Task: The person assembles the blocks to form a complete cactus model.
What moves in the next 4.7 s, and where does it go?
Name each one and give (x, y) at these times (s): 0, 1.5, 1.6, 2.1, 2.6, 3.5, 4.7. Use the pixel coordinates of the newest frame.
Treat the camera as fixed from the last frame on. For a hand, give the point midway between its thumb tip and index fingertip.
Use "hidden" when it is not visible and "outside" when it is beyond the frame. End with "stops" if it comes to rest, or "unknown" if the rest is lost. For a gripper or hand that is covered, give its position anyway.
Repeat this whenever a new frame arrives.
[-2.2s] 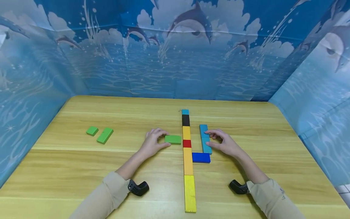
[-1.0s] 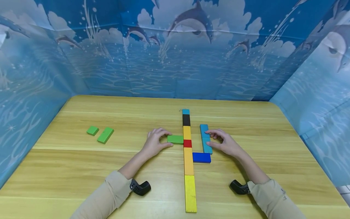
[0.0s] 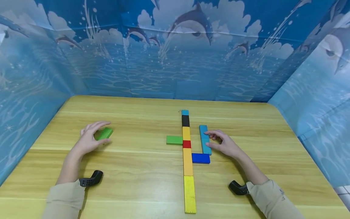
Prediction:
green rectangular block: (104, 134) (112, 131) (117, 129) (151, 125) (163, 126) (168, 128) (169, 129)
left hand: (116, 131) (117, 132) (122, 130) (155, 125) (168, 126) (172, 125) (172, 126)

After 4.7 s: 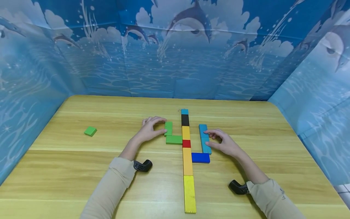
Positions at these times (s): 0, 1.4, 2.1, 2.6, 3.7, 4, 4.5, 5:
small green square block: (90, 131) (90, 131) (93, 131) (112, 122) (164, 117) (166, 117) stops
left hand: (171, 125) (96, 129) (96, 130) (116, 122) (169, 116) (171, 116) stops

